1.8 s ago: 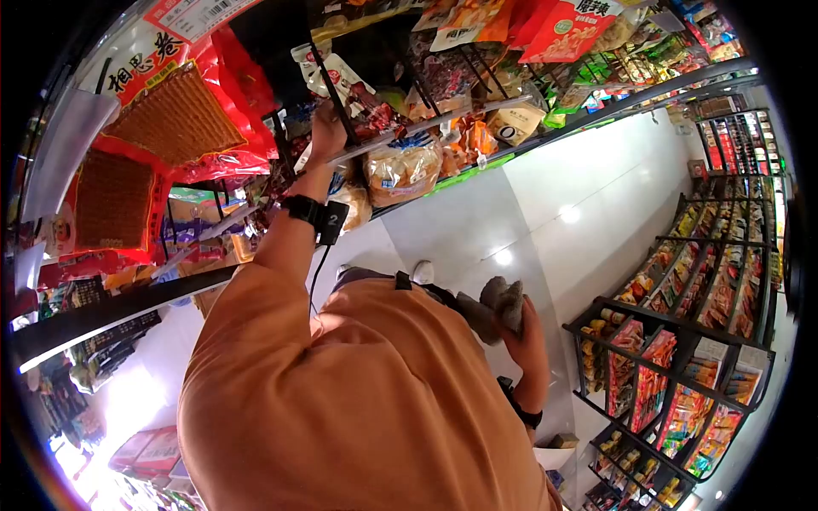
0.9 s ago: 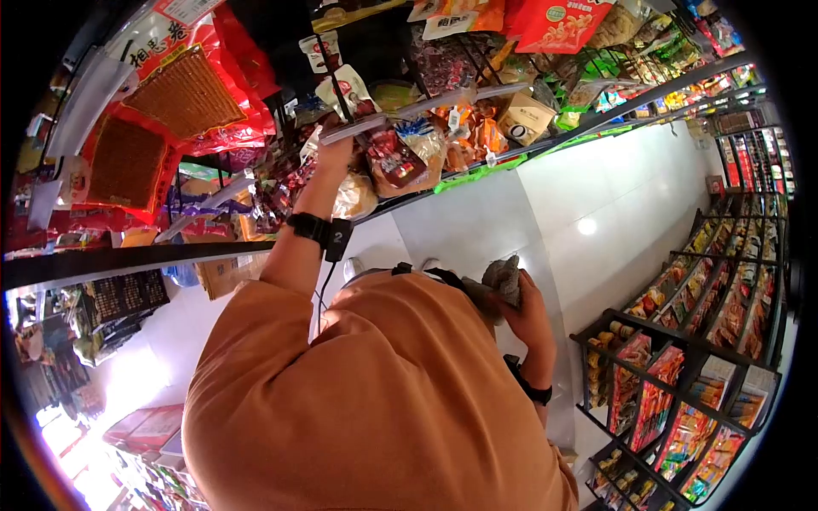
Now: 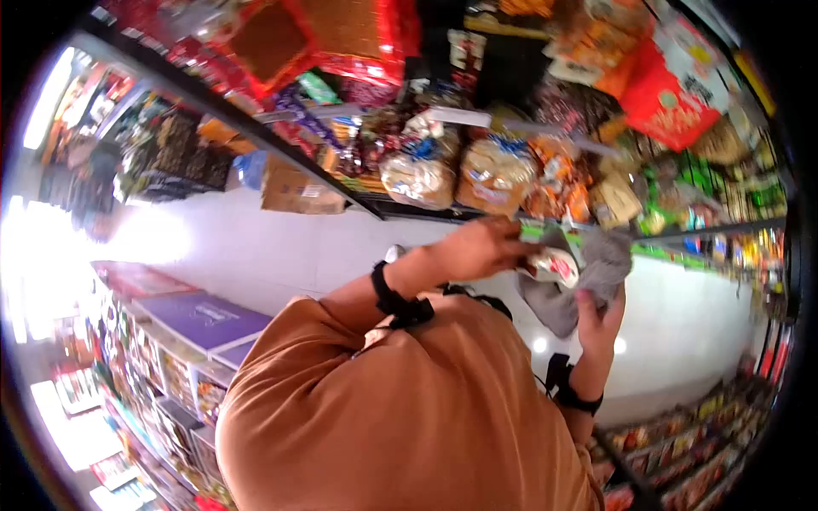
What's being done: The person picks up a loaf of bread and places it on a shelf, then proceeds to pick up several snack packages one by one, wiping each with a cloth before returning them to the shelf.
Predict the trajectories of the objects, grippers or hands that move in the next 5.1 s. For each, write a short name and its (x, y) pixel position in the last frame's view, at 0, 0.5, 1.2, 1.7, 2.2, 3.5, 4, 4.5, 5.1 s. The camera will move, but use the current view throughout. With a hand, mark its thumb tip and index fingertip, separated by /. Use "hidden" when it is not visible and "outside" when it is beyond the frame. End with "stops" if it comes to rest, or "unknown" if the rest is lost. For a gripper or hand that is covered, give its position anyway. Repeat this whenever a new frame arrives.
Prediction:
gray cloth: (582, 275) (556, 278) (457, 222) (408, 205) (489, 193) (474, 229) (452, 221) (440, 240) (481, 216)
cream and dark red snack packet: (550, 266) (514, 278) (409, 203) (344, 169) (443, 186) (431, 160) (405, 130) (374, 126) (440, 187)
left hand: (511, 259)/(531, 246) (505, 286)/(525, 262) (395, 229)/(419, 204) (338, 172)/(352, 163) (431, 193)/(431, 178) (389, 123)/(411, 109) (401, 146)/(396, 104) (371, 126)/(375, 98) (443, 190)/(450, 161)
right hand: (578, 285)/(594, 262) (541, 269)/(570, 243) (446, 225)/(466, 199) (403, 207)/(422, 179) (462, 172)/(490, 153) (446, 241)/(467, 212) (445, 242)/(450, 226) (448, 219)/(461, 211) (517, 180)/(512, 165)

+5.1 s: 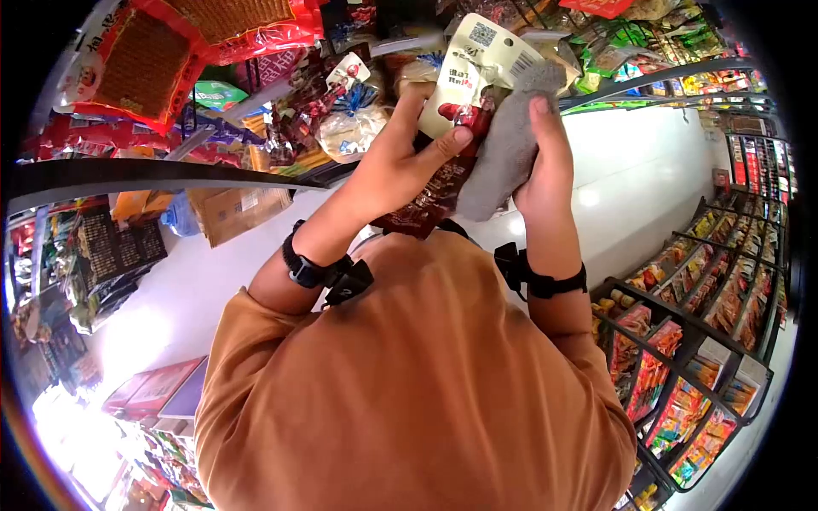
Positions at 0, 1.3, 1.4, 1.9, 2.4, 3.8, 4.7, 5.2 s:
gray cloth: (509, 143) (512, 163) (511, 166) (573, 87) (433, 158) (489, 111) (558, 215) (539, 195)
cream and dark red snack packet: (458, 128) (443, 103) (438, 109) (499, 125) (373, 114) (466, 123) (341, 170) hidden
left hand: (470, 130)/(452, 95) (412, 77)/(387, 74) (398, 84)/(373, 81) (478, 118)/(472, 88) (337, 118)/(360, 91) (459, 101)/(477, 97) (340, 157)/(334, 150) (316, 91)/(309, 61)
right hand: (544, 95)/(513, 79) (505, 177)/(518, 150) (505, 183)/(514, 157) (547, 116)/(555, 81) (425, 199)/(430, 157) (478, 131)/(479, 101) (561, 198)/(563, 190) (552, 185)/(555, 179)

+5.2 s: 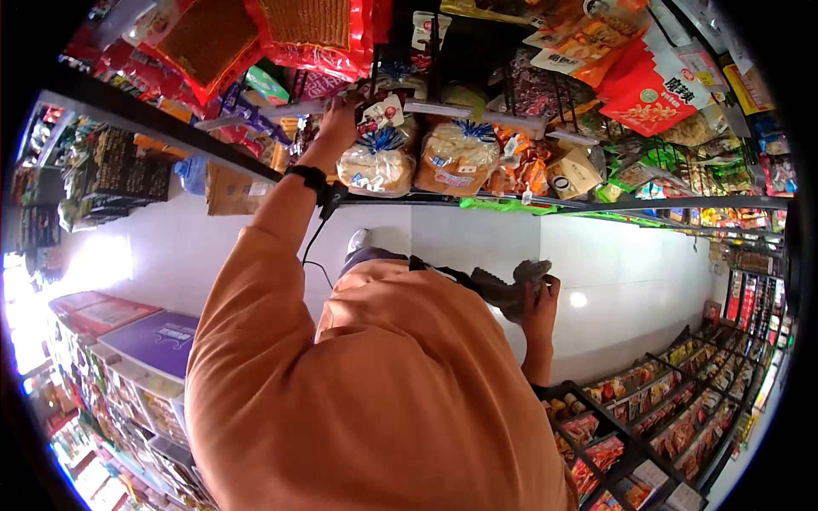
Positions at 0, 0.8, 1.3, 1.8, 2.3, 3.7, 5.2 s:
gray cloth: (514, 287) (499, 318) (509, 329) (513, 314) (523, 306) (462, 240) (594, 313)
pair of cream and dark red snack packets: (426, 45) (423, 39) (443, 55) (445, 87) (442, 172) (397, 271) (541, 311)
left hand: (352, 118)/(356, 88) (423, 45)/(409, 27) (449, 50)/(447, 41) (446, 70)/(446, 65) (443, 146)/(439, 135) (407, 258)/(422, 216) (501, 318)/(521, 294)
right hand: (529, 281)/(534, 277) (511, 314)/(518, 311) (517, 324)/(524, 323) (523, 310)/(530, 306) (531, 301)/(535, 297) (435, 244)/(473, 215) (612, 307)/(614, 279)

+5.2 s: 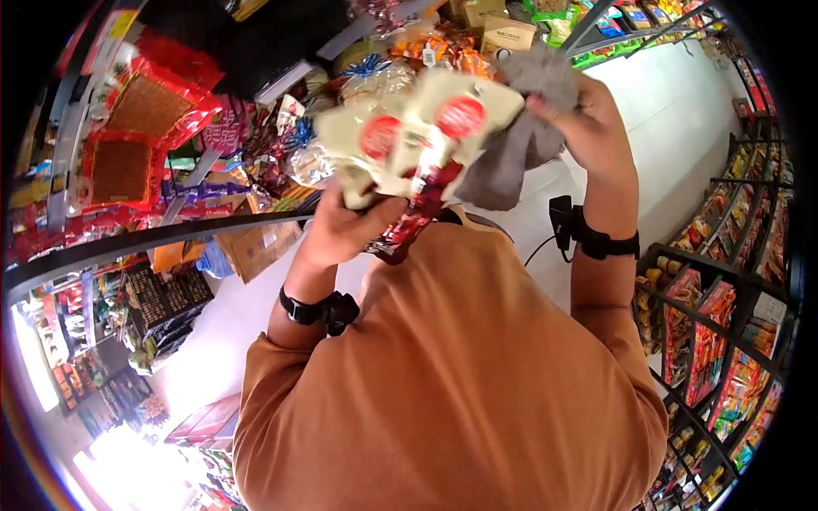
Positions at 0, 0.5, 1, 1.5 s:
gray cloth: (521, 125) (664, 91) (555, 78) (484, 99)
pair of cream and dark red snack packets: (412, 164) (496, 130) (463, 136) (334, 159)
left hand: (403, 202)/(406, 164) (485, 168)/(487, 128) (458, 166)/(459, 134) (335, 199)/(328, 163)
right hand: (530, 100)/(515, 72) (713, 89)/(674, 46) (553, 104)/(556, 38) (536, 15)/outside

